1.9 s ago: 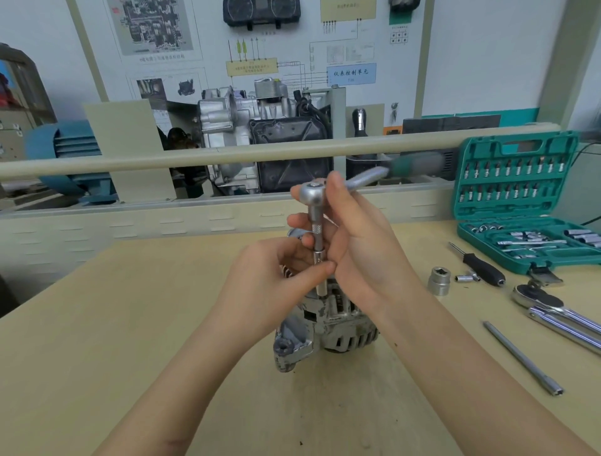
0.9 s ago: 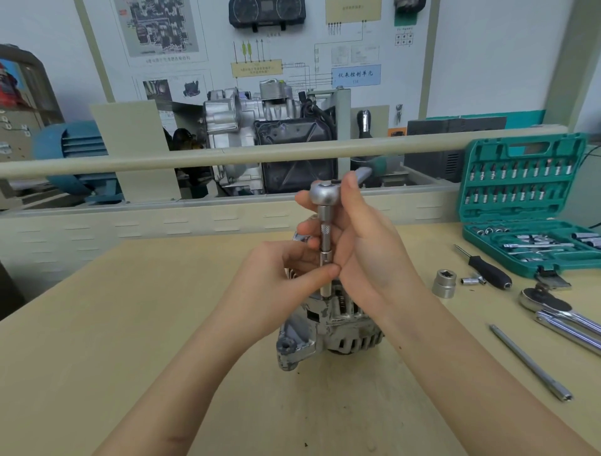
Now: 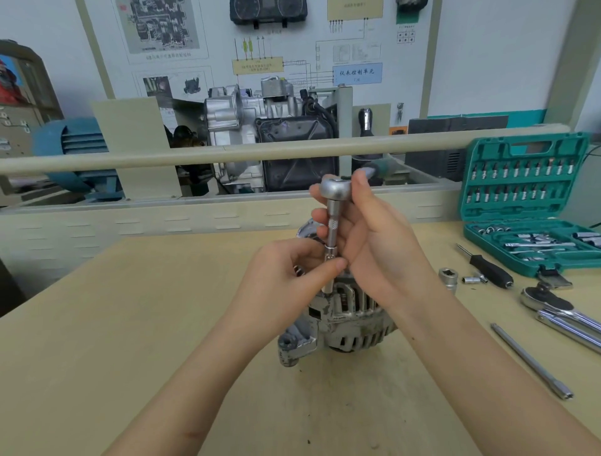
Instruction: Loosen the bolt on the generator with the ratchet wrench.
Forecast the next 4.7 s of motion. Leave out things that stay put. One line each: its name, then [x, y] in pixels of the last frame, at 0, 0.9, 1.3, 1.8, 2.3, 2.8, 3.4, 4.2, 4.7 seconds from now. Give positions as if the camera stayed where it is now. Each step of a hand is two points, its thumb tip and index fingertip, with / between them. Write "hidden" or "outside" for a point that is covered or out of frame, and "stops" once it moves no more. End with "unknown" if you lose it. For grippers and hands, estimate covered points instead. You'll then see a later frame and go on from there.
left hand: [345, 258]/[341, 266] [345, 259]/[346, 264] [348, 260]/[350, 261] [342, 259]/[339, 267] [347, 260]/[341, 273] [357, 261]/[342, 267] [347, 265]/[345, 268] [347, 261]/[338, 261] [343, 261]/[343, 253]
right hand: [357, 174]/[315, 184] [357, 171]/[320, 185] [361, 169]/[322, 183] [348, 169]/[310, 185] [346, 167]/[316, 181] [344, 175]/[329, 181] [351, 171]/[317, 178] [349, 177]/[339, 177] [344, 172]/[312, 181]

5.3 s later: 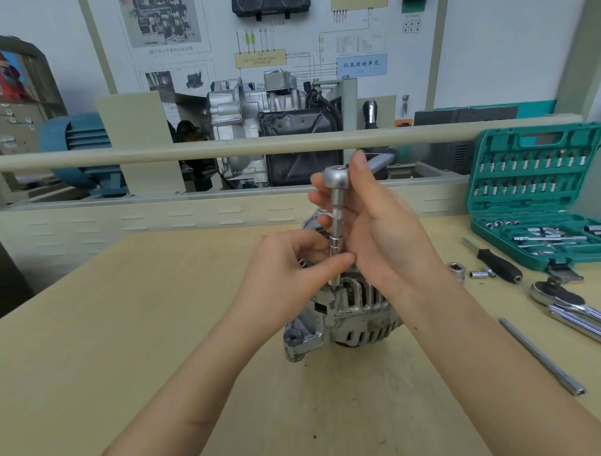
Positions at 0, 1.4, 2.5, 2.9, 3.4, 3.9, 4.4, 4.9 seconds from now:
ratchet wrench with green-gray handle and socket extension: [337, 177] [373, 178] [345, 175] [335, 175] [334, 177] [324, 177] stops
left hand: [357, 254]/[347, 265] [364, 262]/[345, 259] [355, 257]/[354, 258] [364, 258]/[354, 259] [355, 254]/[342, 263] [352, 254]/[335, 264] [345, 250]/[327, 255] [347, 254]/[342, 252]
right hand: [355, 158]/[322, 175] [339, 165]/[343, 177] [361, 151]/[329, 174] [340, 159]/[322, 184] [352, 164]/[314, 172] [331, 169]/[325, 173] [336, 173]/[322, 171] [341, 167]/[318, 172]

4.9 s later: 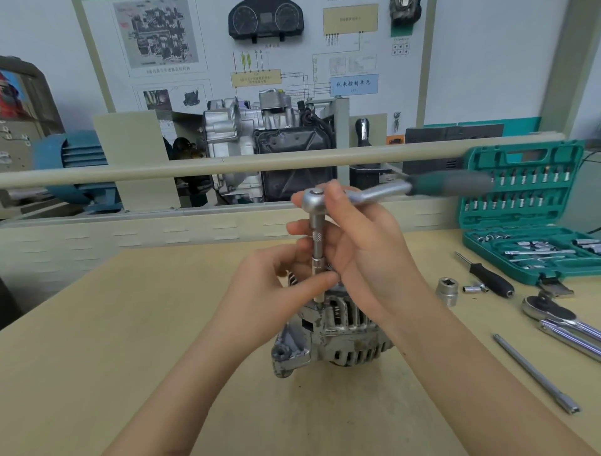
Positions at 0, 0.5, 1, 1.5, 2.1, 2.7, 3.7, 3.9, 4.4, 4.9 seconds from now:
ratchet wrench with green-gray handle and socket extension: [316, 200] [329, 195] [330, 195] [335, 194] [329, 195] [344, 178] [364, 162] [368, 162] [425, 139] [417, 138]
silver metal generator (alternator): [336, 321] [337, 319] [340, 319] [340, 319] [340, 319] [341, 318] [346, 308] stops
long dark bolt: hidden hidden hidden hidden hidden hidden hidden hidden [298, 257] [222, 352]
left hand: [338, 272]/[334, 271] [337, 280]/[339, 278] [344, 278]/[338, 285] [336, 275]/[331, 277] [335, 305]/[328, 291] [337, 288]/[336, 272] [335, 285]/[336, 259] [336, 285]/[335, 262] [304, 259]/[307, 246] [236, 338]/[237, 336]
right hand: [329, 190]/[308, 193] [344, 177]/[309, 196] [347, 177]/[307, 196] [350, 178]/[314, 192] [341, 180]/[313, 196] [360, 163]/[327, 179] [380, 149]/[352, 166] [383, 151]/[355, 165] [447, 122]/[411, 140] [443, 116]/[408, 139]

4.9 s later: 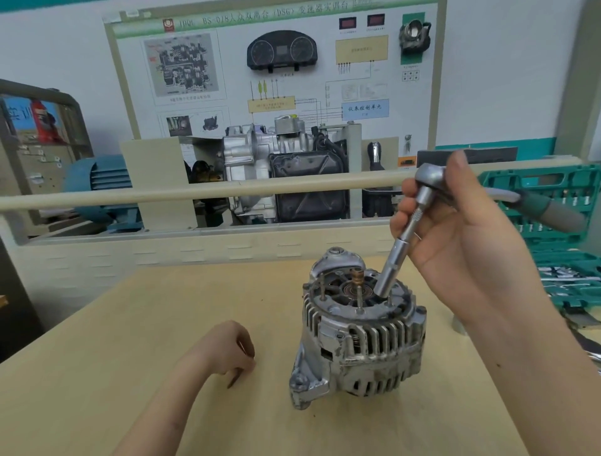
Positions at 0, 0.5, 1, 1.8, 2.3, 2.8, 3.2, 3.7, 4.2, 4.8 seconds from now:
ratchet wrench with green-gray handle and socket extension: [432, 177] [420, 181] [427, 179] [431, 177] [428, 179] [423, 183] [433, 188] [388, 217] [361, 231] [363, 235]
silver metal generator (alternator): [362, 337] [362, 337] [362, 337] [362, 337] [362, 337] [360, 340] [359, 344] stops
left hand: [250, 362]/[251, 359] [262, 363]/[252, 360] [257, 338]/[247, 349] [252, 372]/[256, 364] [286, 316]/[274, 306] [287, 275]/[301, 307] [331, 307]/[326, 277] [355, 342]/[333, 309] [370, 355]/[353, 314] [374, 356]/[353, 310]
right hand: [456, 157]/[423, 177] [445, 162]/[411, 182] [452, 160]/[422, 181] [461, 156]/[425, 179] [456, 158]/[432, 183] [451, 163]/[424, 188] [440, 167]/[433, 189] [384, 200]/[383, 219] [361, 223]/[350, 235] [365, 221]/[358, 244]

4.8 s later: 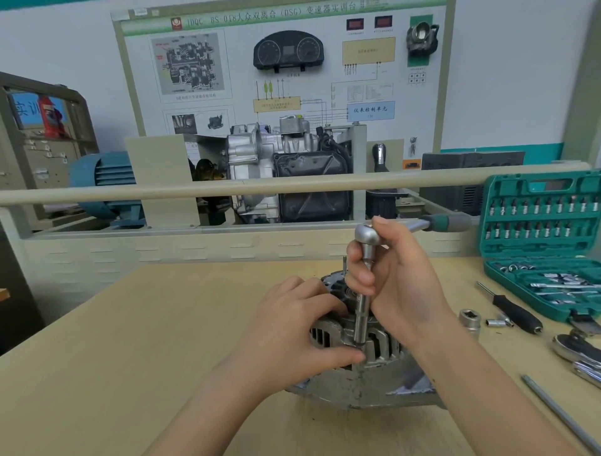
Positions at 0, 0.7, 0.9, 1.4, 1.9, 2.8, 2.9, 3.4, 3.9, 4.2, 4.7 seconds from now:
ratchet wrench with green-gray handle and socket extension: [368, 235] [358, 240] [356, 242] [355, 242] [367, 240] [368, 247] [369, 248] [362, 242] [371, 243] [373, 243] [353, 242]
silver metal generator (alternator): [361, 351] [355, 352] [355, 351] [352, 353] [355, 352] [366, 350] [366, 349] [367, 348] [373, 348] [374, 347] [378, 362]
left hand: [377, 360]/[355, 312] [376, 361]/[356, 309] [374, 360]/[355, 307] [368, 357]/[352, 312] [376, 359]/[354, 314] [385, 356]/[351, 299] [384, 357]/[350, 298] [377, 348]/[356, 300] [379, 351]/[359, 312] [378, 349]/[350, 320] [309, 283]/[319, 279]
right hand: [370, 221]/[362, 244] [361, 222]/[352, 250] [358, 213]/[347, 249] [350, 232]/[354, 232] [392, 217]/[351, 251] [360, 234]/[363, 242] [361, 231]/[371, 244] [350, 219]/[347, 240] [356, 224]/[353, 239] [359, 225]/[353, 240] [348, 189]/[332, 244]

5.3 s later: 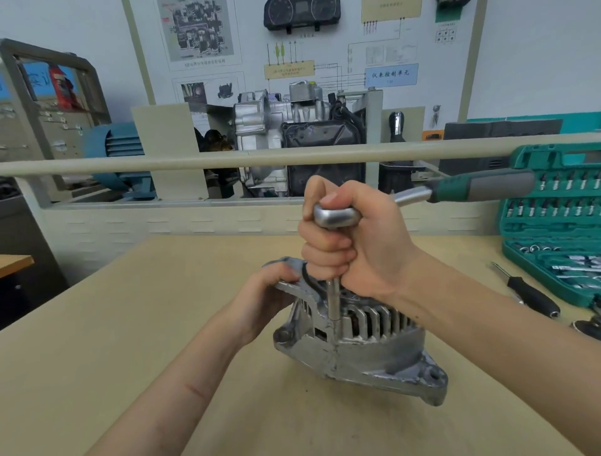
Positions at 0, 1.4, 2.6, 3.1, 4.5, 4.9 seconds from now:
ratchet wrench with green-gray handle and socket extension: [337, 215] [338, 204] [342, 205] [343, 212] [335, 203] [376, 206]
silver metal generator (alternator): [361, 335] [361, 331] [357, 323] [359, 320] [367, 309] [374, 307]
left hand: [297, 278]/[309, 275] [333, 249]/[351, 272] [298, 250]/[314, 255] [297, 272]/[314, 243] [306, 245]/[314, 240] [312, 262]/[319, 266]
right hand: [318, 207]/[318, 214] [289, 189]/[335, 225] [295, 196]/[355, 221] [295, 224]/[361, 219] [315, 220]/[346, 209] [350, 207]/[390, 215]

